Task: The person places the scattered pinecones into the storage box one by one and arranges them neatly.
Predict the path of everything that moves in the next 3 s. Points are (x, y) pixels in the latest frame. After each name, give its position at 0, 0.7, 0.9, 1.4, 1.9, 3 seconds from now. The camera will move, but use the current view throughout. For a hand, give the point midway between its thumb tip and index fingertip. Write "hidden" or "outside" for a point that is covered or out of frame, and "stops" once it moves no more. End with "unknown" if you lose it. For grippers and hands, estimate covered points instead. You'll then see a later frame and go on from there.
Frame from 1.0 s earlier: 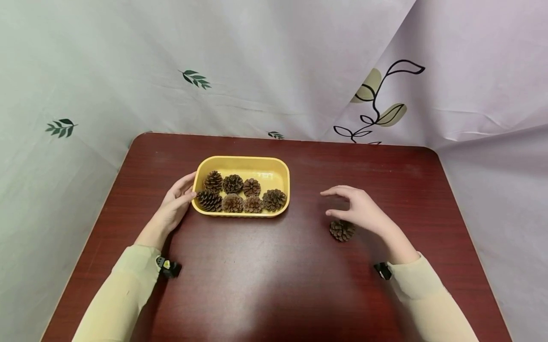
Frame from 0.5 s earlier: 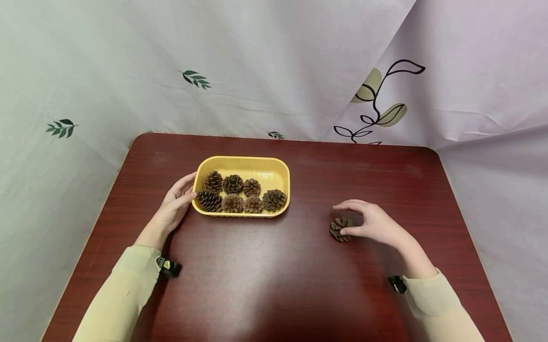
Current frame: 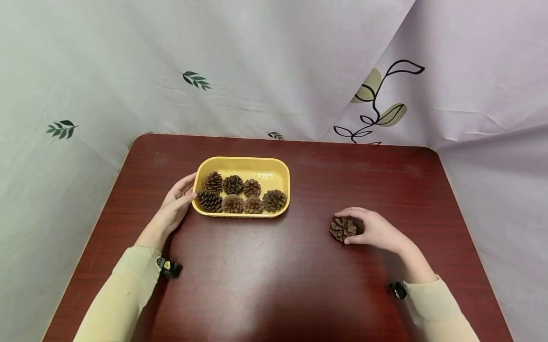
brown pinecone: (342, 229) (340, 224) (337, 217) (320, 197) (296, 180) (269, 174)
right hand: (336, 230) (334, 225) (330, 219) (314, 197) (288, 180) (259, 176)

